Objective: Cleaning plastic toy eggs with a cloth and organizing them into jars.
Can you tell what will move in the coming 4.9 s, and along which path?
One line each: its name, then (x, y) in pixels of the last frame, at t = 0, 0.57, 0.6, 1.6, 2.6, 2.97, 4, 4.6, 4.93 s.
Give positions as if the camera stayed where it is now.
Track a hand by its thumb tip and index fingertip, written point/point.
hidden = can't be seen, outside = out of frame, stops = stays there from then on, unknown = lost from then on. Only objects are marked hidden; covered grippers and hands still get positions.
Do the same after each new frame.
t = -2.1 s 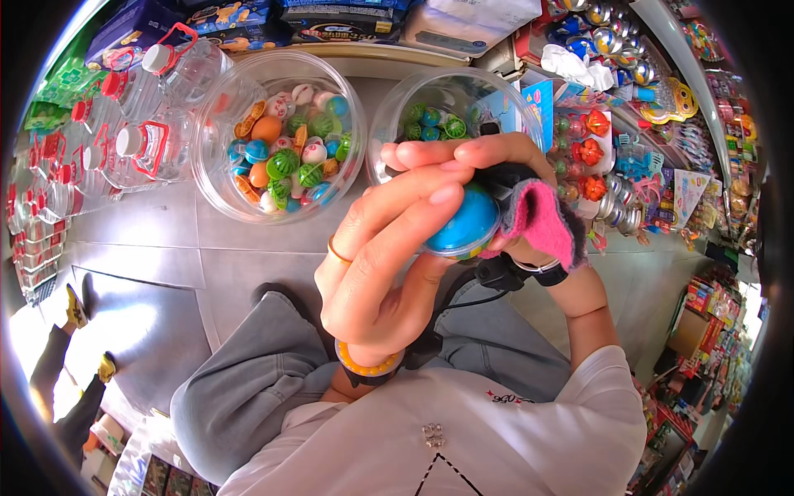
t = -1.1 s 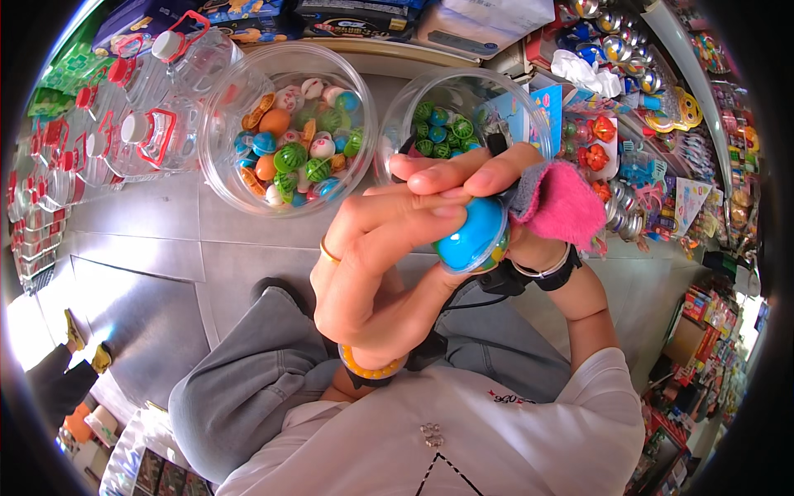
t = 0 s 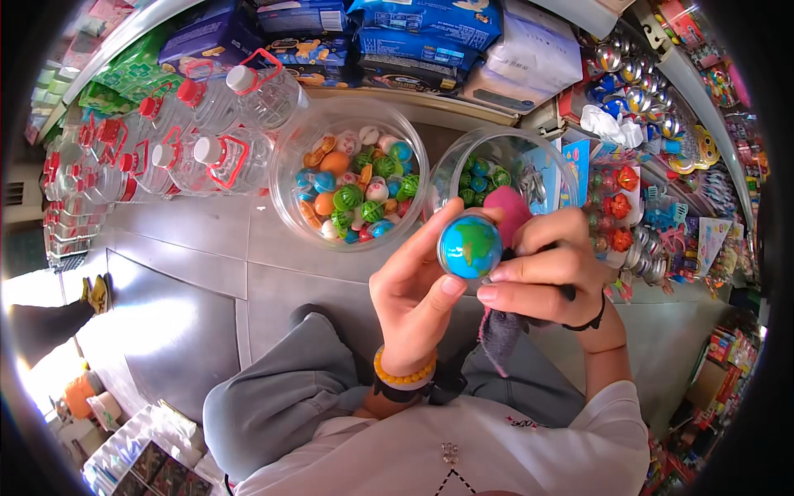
pink and grey cloth: (509, 267) (551, 310) (555, 311) (540, 141) (641, 192) (689, 227) (692, 217) (672, 187) (618, 122)
blue globe toy egg: (470, 246) (471, 267) (471, 265) (444, 210) hidden hidden hidden hidden hidden
left hand: (465, 279)/(449, 198) (469, 293)/(456, 210) (464, 293)/(450, 208) (437, 225)/(421, 174) (439, 203)/(439, 198) (486, 174)/(495, 161) (511, 163)/(520, 155) (491, 174)/(507, 166) (502, 357)/(532, 335)
right hand: (493, 286)/(488, 293) (529, 294)/(518, 267) (529, 299)/(517, 273) (530, 137)/(555, 118) (716, 142)/(699, 151) (743, 197)/(739, 208) (714, 185)/(717, 173) (711, 155)/(706, 147) (639, 42)/(651, 52)

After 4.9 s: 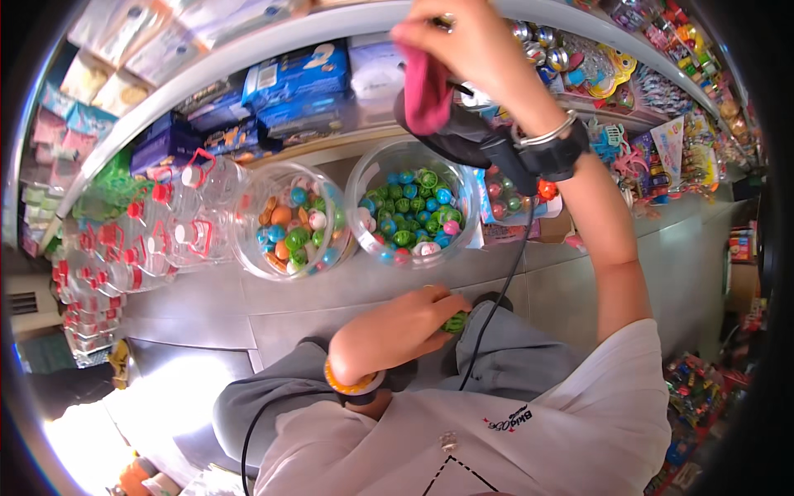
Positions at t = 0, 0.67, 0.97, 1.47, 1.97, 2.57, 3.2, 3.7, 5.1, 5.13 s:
pink and grey cloth: (431, 99) (373, 102) (361, 134) (356, 221) (350, 255) (349, 245) (357, 240) (368, 228) (375, 230) (377, 225)
green watermelon toy egg: (455, 322) (343, 222) (357, 220) (361, 204) hidden hidden hidden (378, 253) stops
left hand: (445, 332)/(465, 305) (356, 235)/(339, 197) (367, 234)/(348, 192) (398, 238)/(344, 193) (381, 241)/(330, 205) (387, 256)/(345, 222) (387, 258)/(350, 227) (396, 262)/(351, 230) (393, 264)/(354, 234) (388, 262)/(348, 232)
right hand: (413, 23)/(434, 20) (388, 23)/(419, 33) (344, 68)/(376, 79) (354, 241)/(322, 223) (358, 270)/(316, 221) (350, 245)/(308, 208) (351, 241)/(311, 196) (373, 227)/(319, 166) (376, 228)/(327, 188) (381, 223)/(331, 180)

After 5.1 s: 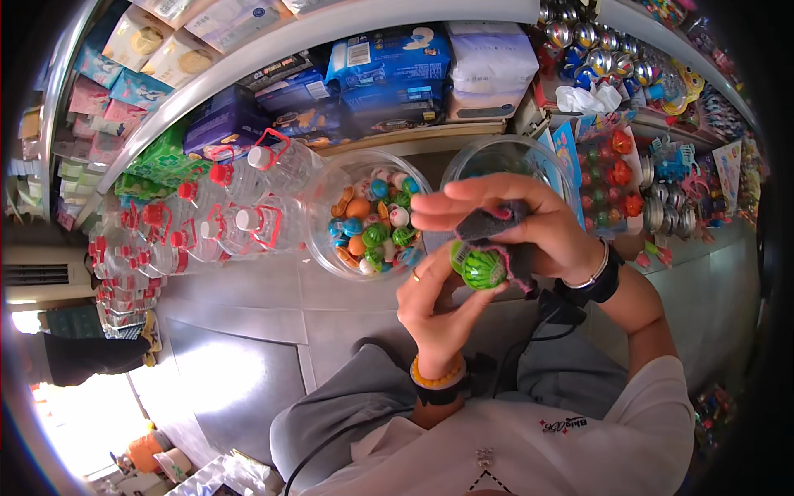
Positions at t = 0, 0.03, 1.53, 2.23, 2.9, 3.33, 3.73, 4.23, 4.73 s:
pink and grey cloth: (500, 236) (504, 231) hidden (498, 225) (536, 177) (491, 200) (475, 225) (469, 232) (596, 148)
green watermelon toy egg: (480, 264) (476, 259) (350, 229) hidden hidden hidden hidden hidden hidden
green watermelon toy egg: hidden hidden hidden (465, 218) (487, 220) (472, 239) (456, 258) (434, 282) (353, 233)
left hand: (493, 273)/(458, 236) (490, 270)/(452, 233) (372, 239)/(329, 206) (459, 233)/(446, 197) (475, 226)/(492, 243) (466, 242)/(476, 242) (475, 251)/(485, 241) (442, 280)/(430, 259) (347, 245)/(359, 247)
right hand: (496, 234)/(450, 182) (503, 228)/(457, 173) (518, 196)/(515, 184) (510, 230)/(488, 206) (553, 158)/(540, 145) (512, 261)/(485, 238) (494, 251)/(471, 206) (466, 261)/(429, 242) (603, 122)/(571, 101)

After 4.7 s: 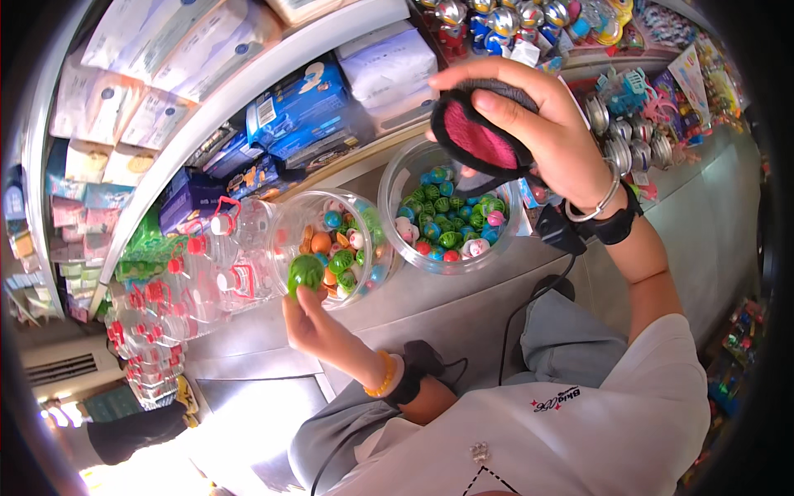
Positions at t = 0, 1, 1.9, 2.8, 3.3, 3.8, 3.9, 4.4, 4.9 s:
pink and grey cloth: (484, 130) hidden (451, 283) (409, 256) (398, 256) (440, 301) (428, 296) hidden hidden
white and pink animal toy: hidden hidden (484, 233) (508, 290) (502, 287) (484, 254) (465, 250) (354, 239) (354, 239)
left hand: (301, 286)/(315, 284) (457, 348)/(450, 287) (441, 275)/(418, 269) (431, 312)/(432, 308) (402, 298)/(418, 302) (435, 300)/(413, 287) (401, 295)/(378, 288) (306, 291)/(311, 289) (296, 298)/(287, 282)
right hand: (481, 99)/(440, 92) (436, 209)/(435, 191) (425, 277)/(457, 247) (456, 340)/(434, 287) (439, 329)/(417, 284) (422, 314)/(433, 266) (406, 303)/(410, 253) (462, 182)/(460, 180) (469, 196)/(467, 181)

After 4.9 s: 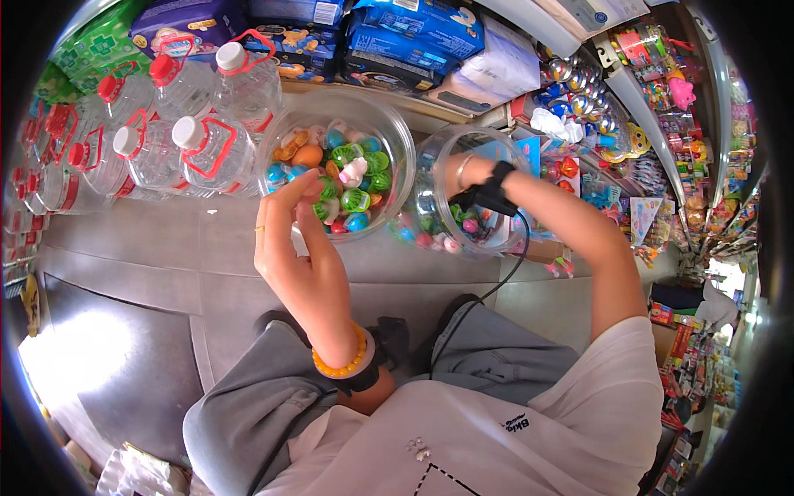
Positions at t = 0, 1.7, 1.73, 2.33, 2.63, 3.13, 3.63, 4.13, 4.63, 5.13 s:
pink and grey cloth: hidden (505, 249) (506, 250) (497, 254) (496, 235) (525, 186) (455, 217) (473, 202) (493, 184) (516, 164)
blue globe toy egg: hidden (493, 210) (486, 224) (491, 229) (484, 228) (470, 227) hidden hidden hidden hidden
left hand: (306, 200)/(312, 172) (488, 221)/(473, 232) (496, 227)/(477, 231) (494, 234)/(476, 229) (487, 233)/(482, 214) (467, 231)/(436, 234) (311, 202)/(327, 201) (258, 193)/(211, 181) (281, 135)/(245, 114) (396, 109)/(385, 85)
right hand: (450, 193)/(451, 180) (509, 265)/(486, 202) (506, 252)/(486, 192) (490, 250)/(492, 200) (500, 212)/(481, 195) (549, 153)/(521, 145) (469, 213)/(446, 205) (467, 243)/(467, 234) (467, 233)/(470, 228) (506, 140)/(503, 129)

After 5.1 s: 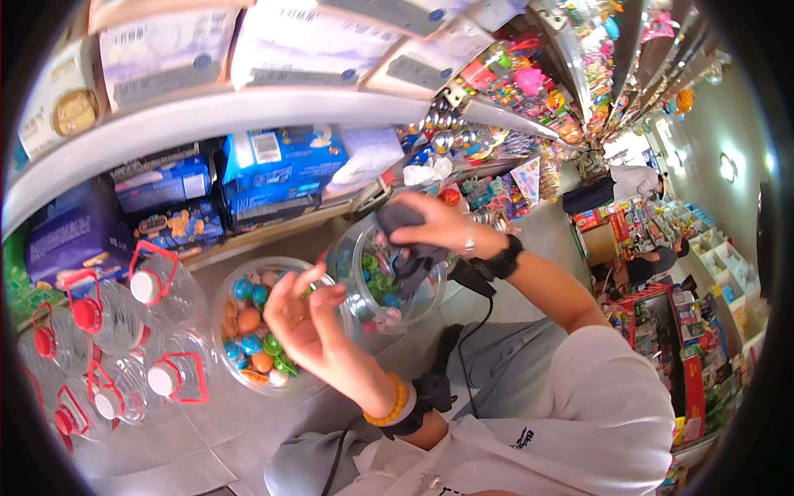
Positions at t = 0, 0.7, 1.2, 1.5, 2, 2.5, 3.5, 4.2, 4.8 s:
pink and grey cloth: (412, 242) (430, 256) (392, 255) (400, 255) (364, 306) (406, 280) (426, 247) hidden hidden
pink toy egg: hidden (413, 251) (373, 251) (383, 251) (376, 284) (399, 280) (320, 346) (346, 362) hidden
left hand: (312, 289)/(289, 269) (417, 269)/(405, 272) (371, 273)/(370, 278) (389, 276)/(382, 286) (366, 311)/(360, 302) (409, 305)/(401, 306) (311, 366)/(305, 363) (336, 363)/(326, 336) (356, 343)/(349, 318)
right hand: (395, 231)/(386, 215) (427, 230)/(405, 228) (391, 223)/(364, 229) (395, 266)/(374, 232) (374, 304)/(367, 271) (399, 303)/(386, 238) (416, 245)/(399, 237) (381, 276)/(372, 271) (377, 282)/(369, 278)

